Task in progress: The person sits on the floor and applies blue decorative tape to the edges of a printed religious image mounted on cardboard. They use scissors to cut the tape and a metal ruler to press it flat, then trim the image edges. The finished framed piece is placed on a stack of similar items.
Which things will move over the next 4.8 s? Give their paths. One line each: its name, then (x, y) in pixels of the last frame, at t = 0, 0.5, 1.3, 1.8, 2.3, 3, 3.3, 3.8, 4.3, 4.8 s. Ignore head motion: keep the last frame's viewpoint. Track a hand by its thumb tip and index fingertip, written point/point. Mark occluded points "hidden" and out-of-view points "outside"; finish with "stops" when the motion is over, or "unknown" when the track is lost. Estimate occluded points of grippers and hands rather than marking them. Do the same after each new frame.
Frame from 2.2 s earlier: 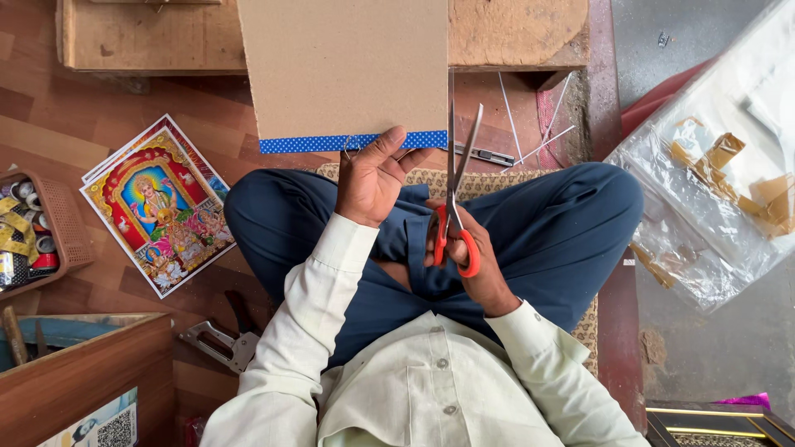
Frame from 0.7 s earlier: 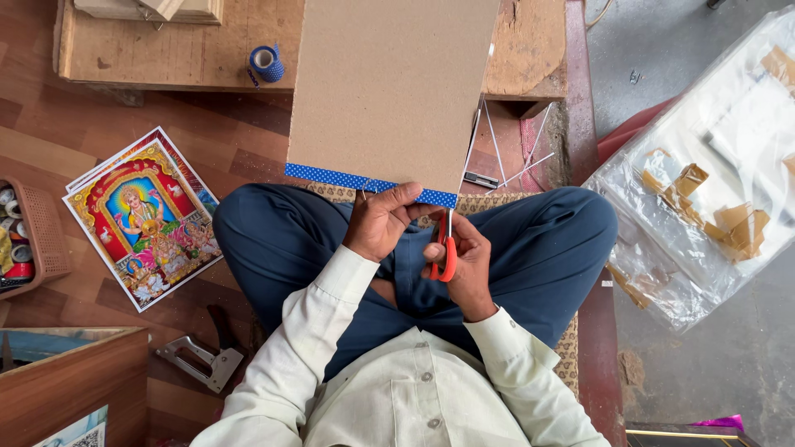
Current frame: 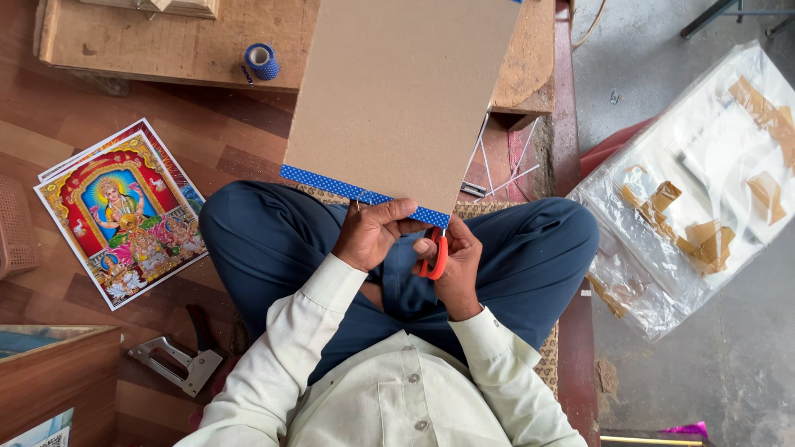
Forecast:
cardboard-backed deity picture with blue tape edges: (397, 89) (403, 99) (413, 114) (408, 135) (393, 155) (309, 113) (291, 104) (433, 27) (408, 69) (399, 69)
orange-handled scissors: (441, 233) (450, 221) (468, 202) (483, 194) (479, 192) (407, 221) (391, 232) (390, 225) stops
roll of blue dotted tape: (261, 61) (261, 61) (261, 61) (261, 61) (261, 61) (261, 61) (261, 61) (261, 61) (260, 61) (389, 128)
left hand: (405, 201)/(409, 198) (401, 210)/(409, 194) (398, 231)/(402, 214) (391, 253)/(397, 228) (382, 260)/(387, 233) (325, 199)/(321, 170) (337, 187)/(337, 172) (369, 116)/(324, 76) (283, 75)/(263, 49) (384, 142)/(386, 130)
right hand: (419, 241)/(425, 214) (434, 239)/(429, 202) (442, 211)/(448, 183) (452, 194)/(463, 168) (452, 190)/(460, 172) (397, 258)/(417, 225) (402, 233)/(405, 197) (479, 102)/(476, 92) (464, 118)/(457, 120) (433, 143)/(425, 136)

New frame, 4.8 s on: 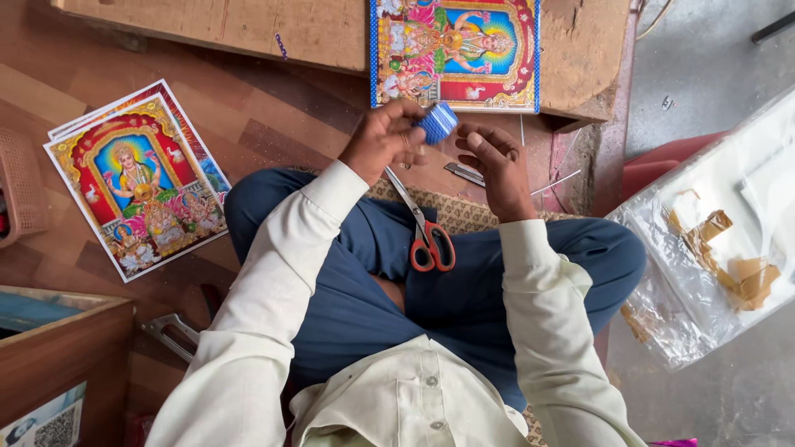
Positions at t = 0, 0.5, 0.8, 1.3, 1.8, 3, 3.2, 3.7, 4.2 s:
roll of blue dotted tape: (436, 123) (445, 152) (443, 149) (351, 123) (355, 117) (350, 109) stops
left hand: (422, 133)/(426, 119) (442, 165)/(433, 154) (445, 168)/(427, 161) (374, 138)/(342, 139) (371, 126)/(362, 117) (372, 114)/(359, 105) stops
right hand: (476, 140)/(466, 130) (462, 150)/(461, 151) (460, 145)/(463, 148) (534, 131)/(531, 140) (538, 127)/(533, 137) (536, 122)/(538, 119) stops

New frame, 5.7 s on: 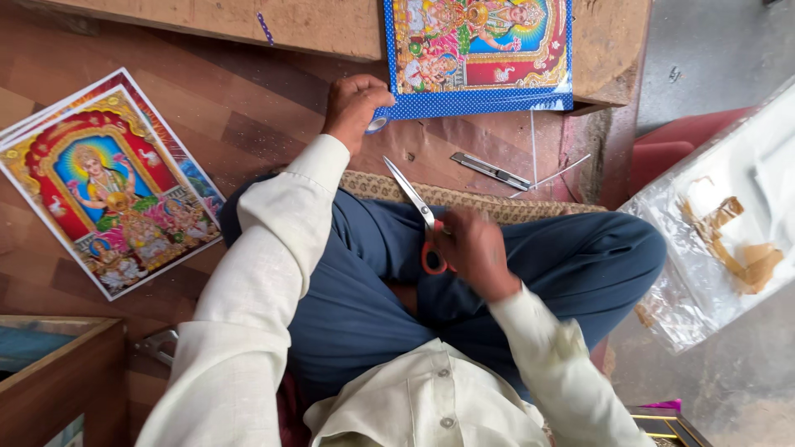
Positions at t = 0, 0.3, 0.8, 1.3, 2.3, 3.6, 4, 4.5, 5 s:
cardboard-backed deity picture with blue tape edges: (478, 35) (478, 35) (478, 35) (478, 35) (478, 35) (475, 61) (454, 93) (482, 104) (474, 107)
orange-handled scissors: (426, 215) (427, 214) (401, 198) (399, 180) (414, 204) (430, 206) stops
roll of blue dotted tape: (375, 120) (373, 122) (379, 112) (378, 113) (363, 68) (292, 15) stops
left hand: (391, 99)/(390, 98) (392, 98)/(392, 98) (387, 85)/(385, 87) (392, 91)/(392, 75) (375, 70)/(360, 39) (421, 69)/outside (399, 62)/(390, 52) (392, 57)/(394, 59) (391, 52)/(386, 67)
right hand: (436, 232)/(442, 220) (433, 245)/(443, 213) (401, 207)/(389, 206) (396, 186)/(385, 178) (418, 215)/(418, 186) (546, 92)/(553, 61) (504, 94)/(500, 74) (581, 119)/(576, 109) (589, 96)/(582, 104)

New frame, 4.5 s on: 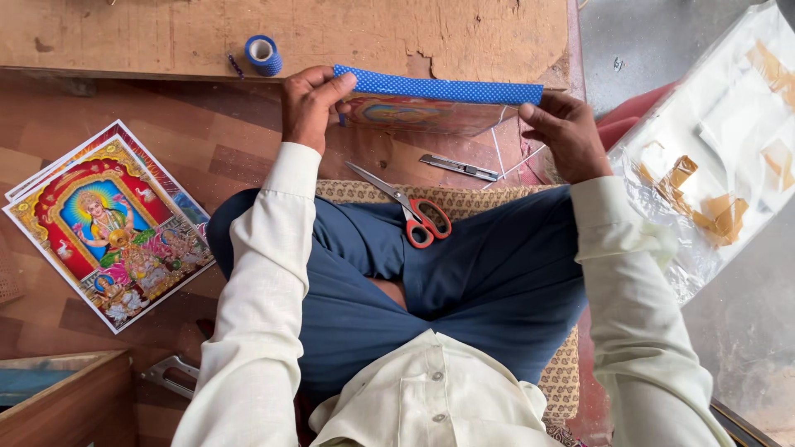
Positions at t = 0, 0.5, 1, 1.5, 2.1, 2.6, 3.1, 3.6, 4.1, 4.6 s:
cardboard-backed deity picture with blue tape edges: (435, 106) (429, 109) (425, 102) (406, 103) (413, 96) (436, 96) (432, 97) (428, 96) (423, 74) (401, 53)
left hand: (351, 78)/(353, 80) (348, 73)/(346, 87) (351, 64)/(347, 89) (350, 63)/(349, 85) (357, 67)/(351, 54) (410, 80)/(420, 66) (377, 81)/(375, 70) (351, 70)/(327, 49) outside/(321, 1) (271, 58)/(251, 44)
right hand: (527, 108)/(524, 101) (532, 88)/(528, 96) (518, 72)/(545, 52) (443, 78)/(456, 81) (436, 69)/(450, 74) (441, 55)/(450, 59) (486, 85)/(487, 78) (503, 78)/(523, 61) (500, 86)/(482, 103) (480, 101)/(469, 105)

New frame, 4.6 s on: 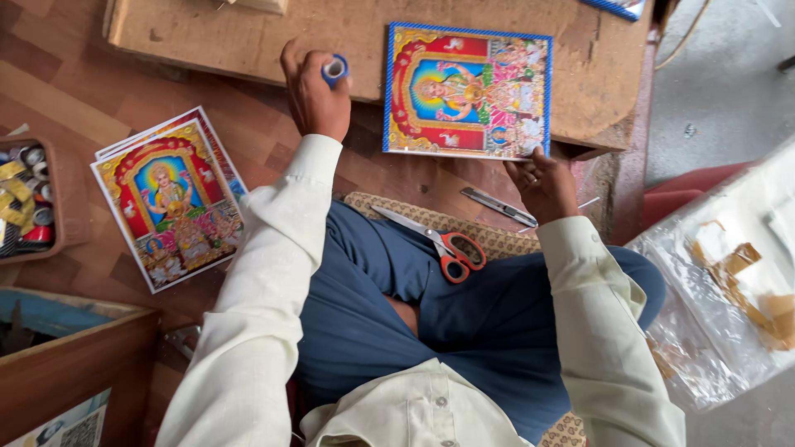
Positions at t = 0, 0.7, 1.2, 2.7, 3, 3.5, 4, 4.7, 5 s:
roll of blue dotted tape: (334, 70) (427, 132) (454, 176) (367, 154) (368, 154) (366, 152) (365, 149) (371, 156) (372, 157)
left hand: (346, 77)/(332, 62) (421, 152)/(421, 137) (454, 193)/(447, 176) (385, 156)/(375, 148) (388, 156)/(377, 147) (387, 156)/(376, 151) (386, 150)/(376, 148) stops
right hand: (538, 147)/(527, 149) (480, 176)/(476, 166) (471, 172)/(468, 171) (550, 160)/(547, 169) (551, 160)/(550, 169) (555, 156)/(557, 167) (553, 156)/(557, 169) (550, 158)/(551, 154) (555, 156)/(554, 151)

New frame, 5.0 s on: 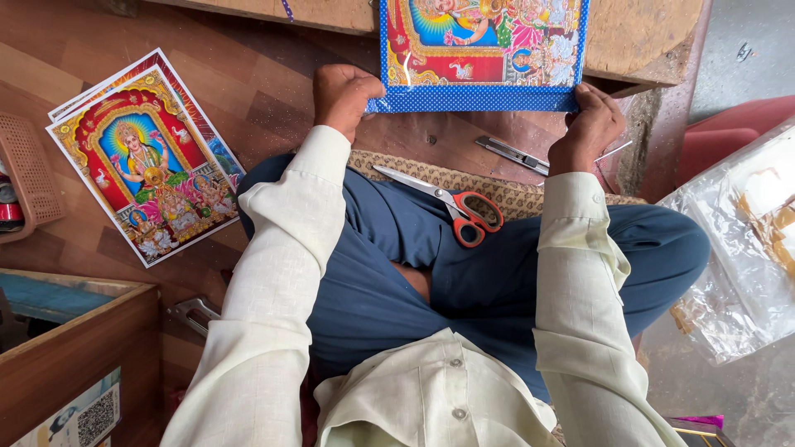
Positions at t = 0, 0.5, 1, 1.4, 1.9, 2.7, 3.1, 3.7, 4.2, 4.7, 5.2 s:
cardboard-backed deity picture with blue tape edges: (483, 27) (483, 27) (483, 27) (483, 27) (483, 27) (483, 27) (483, 27) outside outside (472, 79) (501, 75)
orange-handled scissors: (448, 200) (448, 200) (448, 200) (448, 200) (455, 209) (427, 161) (426, 171) (455, 188) stops
roll of blue dotted tape: (369, 102) (377, 110) (383, 106) (399, 102) (401, 105) (407, 102) (398, 83) outside outside stops
left hand: (381, 86)/(379, 85) (394, 88)/(393, 88) (400, 84)/(396, 83) (413, 76)/(412, 76) (419, 81)/(419, 81) (416, 78)/(417, 76) (396, 60)/(400, 56) outside (416, 5)/outside (412, 57)/(401, 34) (408, 32)/(408, 27)
right hand: (583, 89)/(582, 82) (408, 138)/(425, 83) (552, 102)/(594, 71) (553, 113)/(564, 94) (459, 222)/(475, 185) (430, 170)/(422, 158) (422, 192)/(431, 168) (517, 82)/(507, 75) (552, 77)/(570, 57) (529, 69)/(521, 59) (605, 79)/(604, 61)

